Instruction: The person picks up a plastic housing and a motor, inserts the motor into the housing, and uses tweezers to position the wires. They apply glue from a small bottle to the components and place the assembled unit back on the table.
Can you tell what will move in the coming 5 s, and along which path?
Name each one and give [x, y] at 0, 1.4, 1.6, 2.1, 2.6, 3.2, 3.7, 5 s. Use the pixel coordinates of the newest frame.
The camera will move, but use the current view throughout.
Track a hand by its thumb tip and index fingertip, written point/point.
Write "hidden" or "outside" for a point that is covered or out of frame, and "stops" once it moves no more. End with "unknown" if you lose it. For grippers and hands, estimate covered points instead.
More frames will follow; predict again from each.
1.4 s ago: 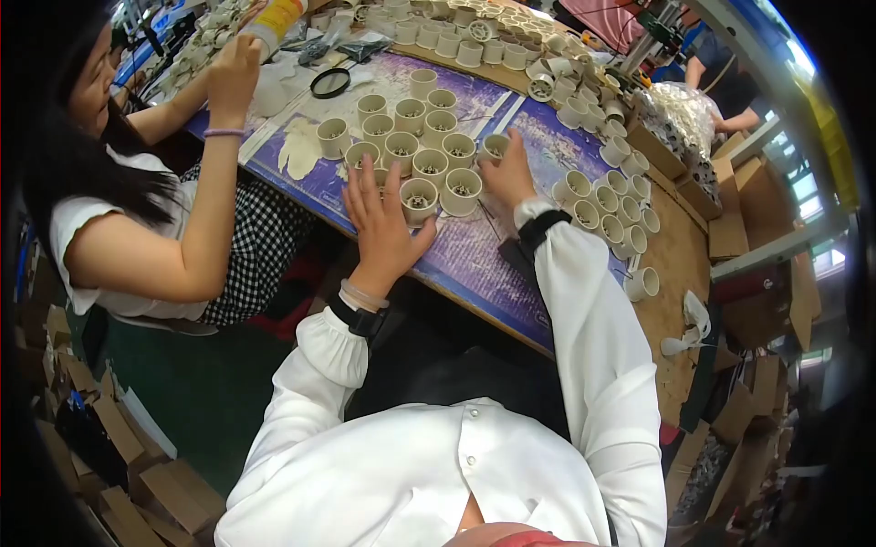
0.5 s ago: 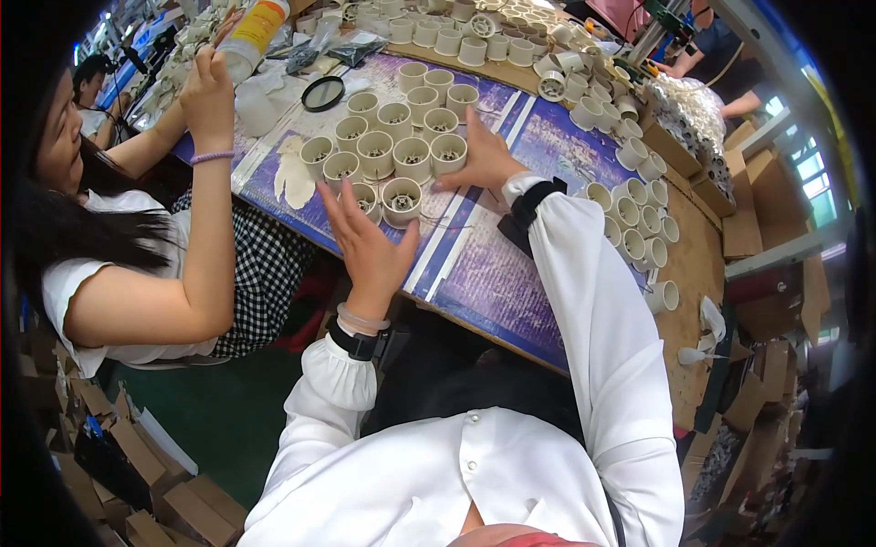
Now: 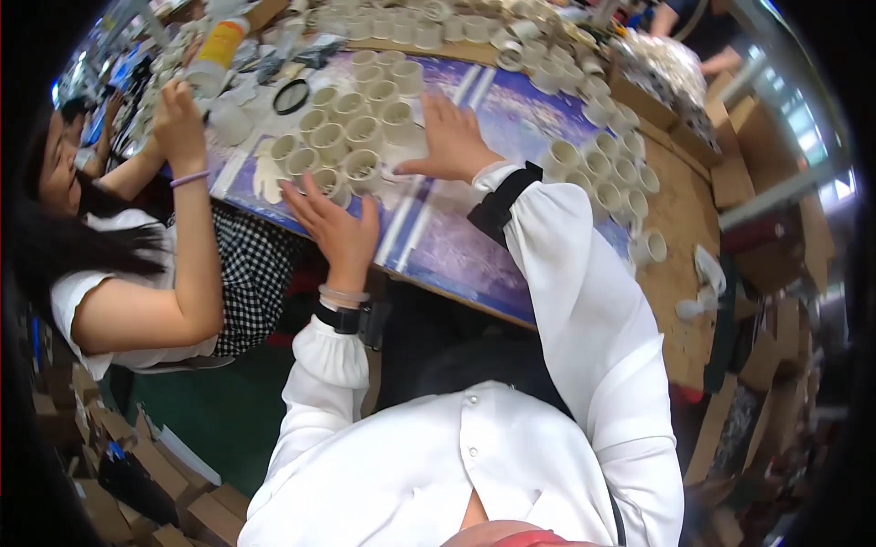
cream plastic housing with motor: hidden [556, 181] [551, 180] [508, 213] [507, 220] [488, 220] [527, 239] [538, 238]
cream plastic housing with motor: hidden [585, 160] [578, 159] [532, 189] stops
cream plastic housing with motor: hidden [590, 195] [590, 195] [590, 195] [590, 195] [591, 217] stops
cream plastic housing with motor: hidden [623, 198] [610, 195] [620, 243] [626, 242] [633, 242] stops
left hand: [363, 196]/[302, 172] [571, 185]/[567, 141] [559, 190]/[563, 152] [518, 222]/[524, 173] [514, 247]/[507, 197] [496, 243]/[487, 194] [532, 264]/[537, 202] [518, 209]/[545, 228]
right hand: [399, 176]/[432, 95] [623, 213]/[639, 189] [601, 218]/[612, 188] [606, 235]/[610, 196] [602, 210]/[602, 192] [583, 232]/[582, 215] [564, 274]/[582, 232] [557, 262]/[565, 256]

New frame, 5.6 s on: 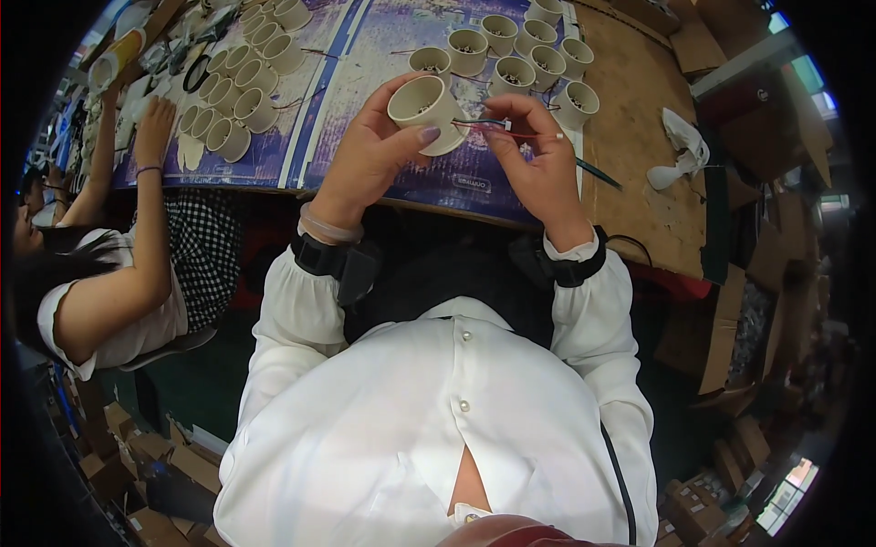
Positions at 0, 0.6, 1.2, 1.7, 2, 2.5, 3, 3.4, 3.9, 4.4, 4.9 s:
cream plastic housing with motor: [424, 112] [442, 127] [444, 139] [442, 146] stops
dark tweezers: [594, 171] [594, 171] [594, 171] [594, 171] [594, 171] [574, 160] [557, 152] [550, 146] [507, 138] [498, 135] [500, 144]
left hand: [428, 124]/[426, 79] [450, 159]/[446, 86] [450, 176]/[448, 98] [452, 181]/[445, 108] [459, 183]/[454, 113] [454, 185]/[447, 127] [463, 182]/[450, 123] [467, 180]/[448, 125] unknown
right hand: [484, 133]/[489, 112] [483, 203]/[486, 197] [489, 154]/[484, 137] [497, 179]/[485, 169] [499, 180]/[485, 167] [567, 160]/[558, 141] [583, 167]/[572, 152] [531, 156]/[531, 144] [486, 147]/[495, 132] [478, 146]/[485, 130] [474, 153]/[478, 137]

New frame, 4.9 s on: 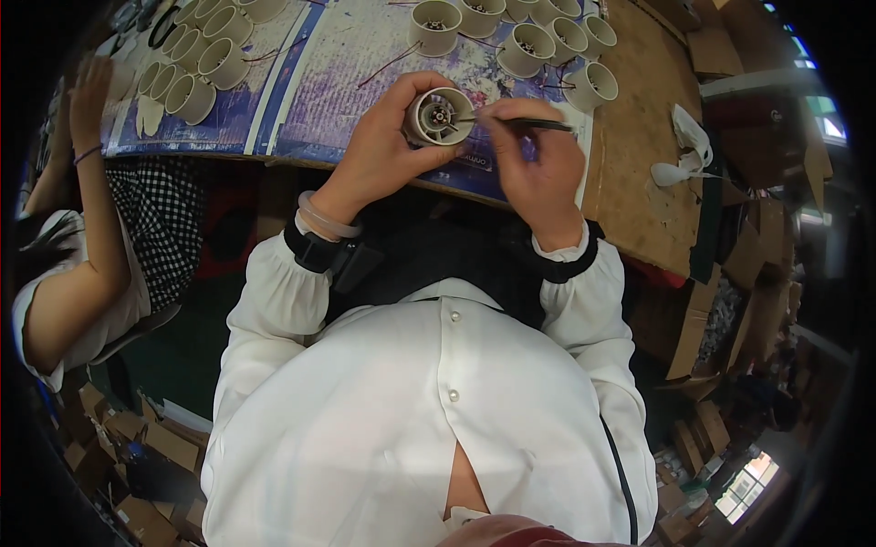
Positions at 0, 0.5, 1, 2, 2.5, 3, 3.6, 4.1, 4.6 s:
cream plastic housing with motor: [442, 116] [426, 106] [425, 105] [440, 116] [445, 119] [434, 105] [440, 118] [427, 118] [433, 118]
dark tweezers: [520, 123] [538, 130] [509, 155] [509, 161] [501, 165] [492, 165] [577, 116] [559, 141] [502, 103]
left hand: [461, 151]/[446, 88] [452, 146]/[435, 70] [455, 144]/[436, 71] [459, 158]/[446, 79] [465, 160]/[453, 83] [458, 118]/[447, 68] [455, 140]/[440, 83] [435, 138]/[423, 88] [441, 141]/[428, 94]
right hand: [482, 127]/[490, 110] [528, 125]/[526, 111] [515, 158]/[494, 138] [496, 157]/[494, 139] [490, 153]/[490, 142] [492, 149]/[487, 137] [542, 126]/[536, 121] [535, 139]/[531, 126] [471, 114]/[484, 102]

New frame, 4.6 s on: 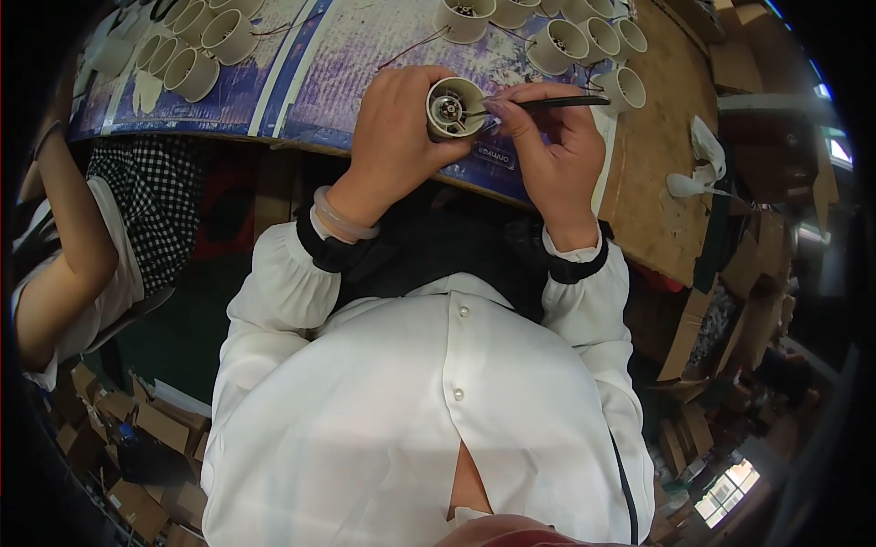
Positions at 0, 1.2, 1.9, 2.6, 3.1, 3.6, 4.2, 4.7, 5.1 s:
dark tweezers: [541, 104] [530, 99] [530, 95] [528, 100] [529, 102] [530, 102] [529, 108] stops
right hand: [499, 109]/[514, 97] [484, 108]/[497, 95] [484, 102]/[497, 92] [485, 106]/[500, 95] [484, 108]/[497, 97] [484, 109]/[497, 99] stops

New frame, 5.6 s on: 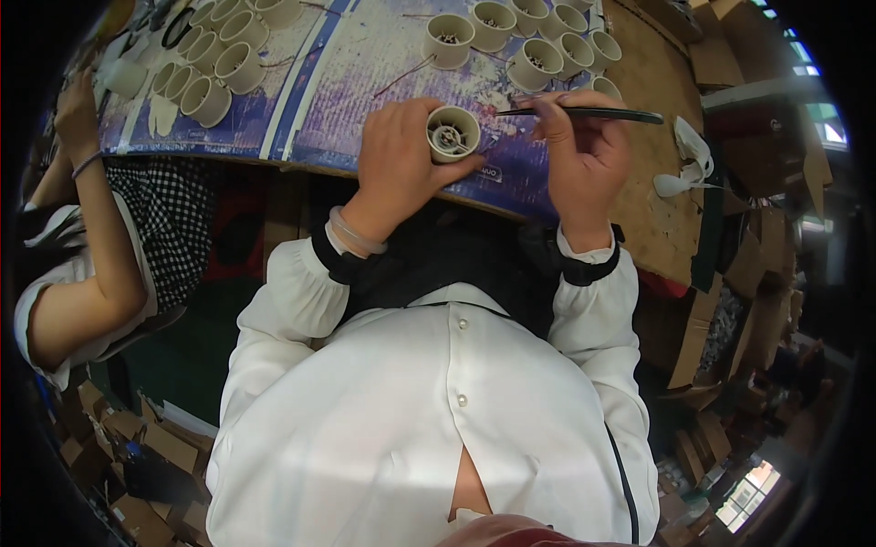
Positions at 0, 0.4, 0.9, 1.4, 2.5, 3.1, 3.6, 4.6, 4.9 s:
cream plastic housing with motor: [452, 135] [486, 153] [486, 153] [486, 153] [486, 153] [486, 153] [486, 153] [491, 150] [503, 124]
cream plastic housing with motor: [449, 40] [449, 40] [428, 55] [424, 58] [459, 90] [464, 109] [460, 113] [427, 124] [420, 141]
dark tweezers: [582, 112] [615, 109] [590, 119] [571, 112] [547, 131] [521, 140] [497, 166] [539, 150] [536, 143]
left hand: [468, 157]/[444, 111] [448, 105]/[428, 41] [443, 70]/[424, 29] [413, 38]/[432, 29] [468, 93]/[470, 56] [464, 113]/[464, 66] [446, 105]/[463, 77] [452, 162]/[447, 92] [434, 168]/[434, 107]
right hand: [530, 108]/[545, 100] [580, 101]/[592, 92] [570, 120]/[574, 107] [551, 114]/[548, 102] [522, 127]/[529, 112] [501, 142]/[503, 128] [527, 158]/[506, 140] [517, 150]/[518, 125] [509, 145]/[522, 116]

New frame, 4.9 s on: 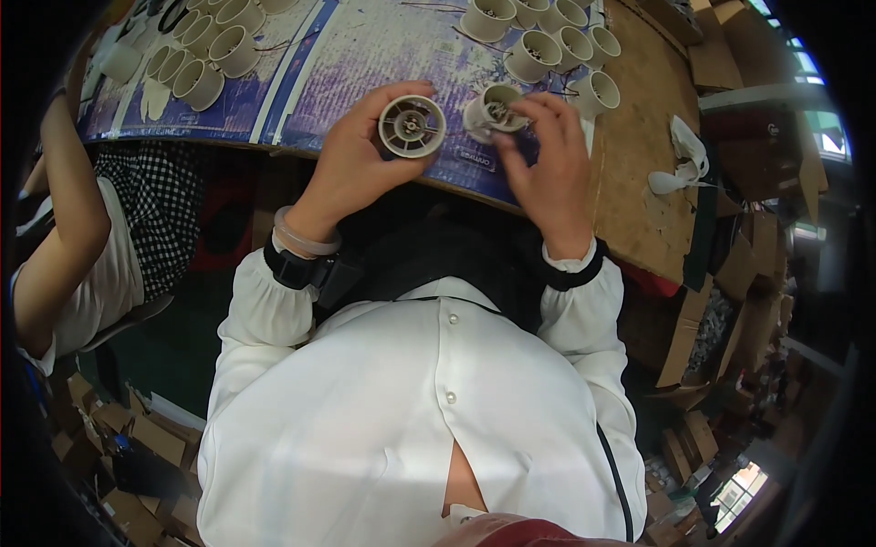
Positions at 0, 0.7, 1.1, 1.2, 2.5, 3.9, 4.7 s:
cream plastic housing with motor: [412, 127] [424, 123] [437, 130] [444, 134] stops
dark tweezers: [531, 133] [504, 153] [494, 164] [494, 165] [529, 154] [525, 152] [526, 146]
left hand: [426, 155]/[427, 92] [447, 163]/[447, 102] [456, 167]/[459, 103] [457, 168]/[460, 105] [453, 170]/[466, 112] stops
right hand: [504, 134]/[518, 104] [502, 154]/[508, 141] [504, 164]/[496, 152] [504, 165]/[496, 154] [489, 152]/[505, 140] [485, 144]/[497, 138] [481, 144]/[495, 135]

